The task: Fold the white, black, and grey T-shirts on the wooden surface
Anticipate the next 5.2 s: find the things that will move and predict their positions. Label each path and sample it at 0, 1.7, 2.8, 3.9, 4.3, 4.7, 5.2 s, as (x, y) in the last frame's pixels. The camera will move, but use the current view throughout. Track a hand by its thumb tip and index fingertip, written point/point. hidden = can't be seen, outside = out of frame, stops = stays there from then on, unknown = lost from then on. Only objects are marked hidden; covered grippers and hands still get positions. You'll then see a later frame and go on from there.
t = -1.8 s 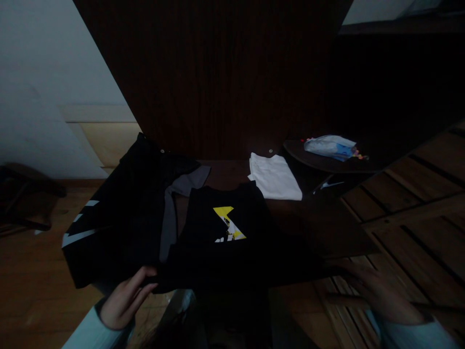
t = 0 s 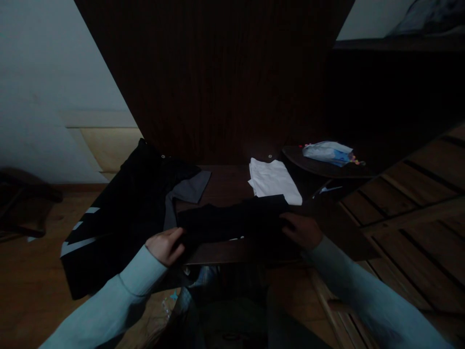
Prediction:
black T-shirt with LIFE print: (232, 221) (233, 224) (279, 182) (264, 192) (261, 191) (249, 182) (249, 182)
black T-shirt with Nike logo: (116, 221) (116, 221) (116, 221) (116, 221) (116, 221) (116, 221) (102, 215)
left hand: (180, 244)/(184, 236) (196, 215)/(189, 210) unknown
right hand: (285, 226)/(276, 219) (268, 223)/(267, 215) (271, 148)/(268, 139) (258, 169)/(260, 162) (249, 170)/(251, 166) (168, 175)/(171, 169) (161, 136)/(157, 130)

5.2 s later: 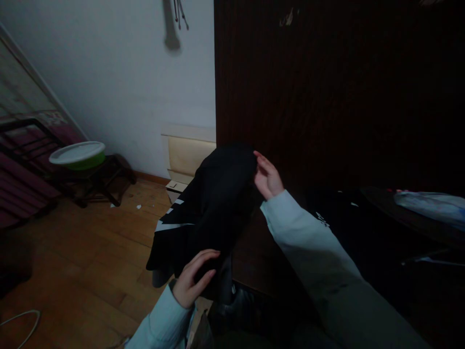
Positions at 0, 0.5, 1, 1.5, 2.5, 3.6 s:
black T-shirt with Nike logo: (207, 211) (209, 223) (206, 230) (211, 236) (202, 241) (342, 249)
left hand: (212, 270)/(219, 256) (217, 265)/(225, 262) (184, 283)/(193, 276) (176, 254)/(192, 249) (188, 175)/(194, 176) (262, 143)/(257, 146)
right hand: (255, 161)/(249, 155) (253, 202)/(251, 196) (246, 189)/(248, 189) (228, 203)/(226, 204) (241, 271)/(241, 269) (405, 156)/(400, 157)

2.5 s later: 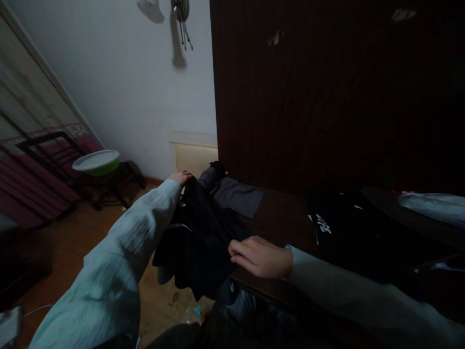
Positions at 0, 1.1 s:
black T-shirt with Nike logo: (200, 238) (310, 236)
left hand: (190, 179)/(195, 180) (253, 150)/(250, 152)
right hand: (232, 261)/(232, 261) (379, 158)/(377, 159)

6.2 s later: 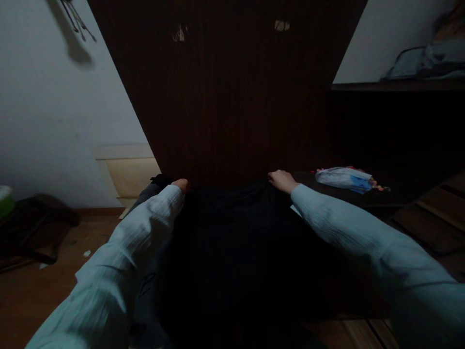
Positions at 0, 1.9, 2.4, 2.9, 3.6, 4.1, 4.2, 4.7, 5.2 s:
black T-shirt with Nike logo: (232, 257) (225, 263) (225, 266) (227, 269) (232, 268) (229, 270) (227, 271) (225, 271) (228, 277)
left hand: (194, 192)/(191, 190) (157, 218)/(165, 216) (158, 220)/(165, 212) (160, 223)/(162, 217) (201, 245)/(209, 227) (195, 249)/(208, 230) (193, 248)/(206, 229) (182, 245)/(193, 243) (182, 244)/(193, 235)
right hand: (270, 181)/(269, 181) (256, 231)/(251, 230) (256, 231)/(251, 231) (256, 232)/(251, 231) (255, 235)/(250, 233) (217, 211)/(216, 209) (206, 209)/(207, 206) (186, 207)/(189, 204) (204, 223)/(206, 214)

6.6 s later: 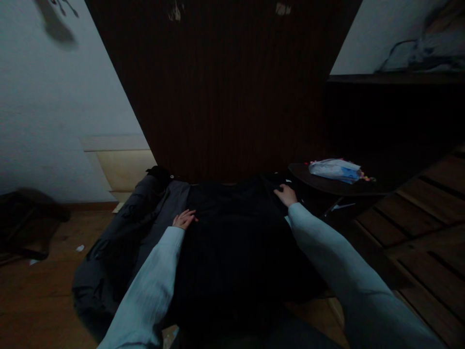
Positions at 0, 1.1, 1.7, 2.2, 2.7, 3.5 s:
right hand: (275, 188)/(277, 188) (292, 203)/(296, 206) (298, 205)/(301, 208) (289, 208)/(288, 213) (277, 197)/(274, 194) (251, 216)/(247, 212)

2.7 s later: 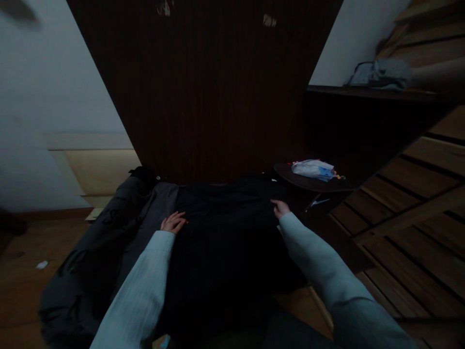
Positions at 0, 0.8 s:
right hand: (267, 196)/(264, 194) (243, 216)/(239, 212)

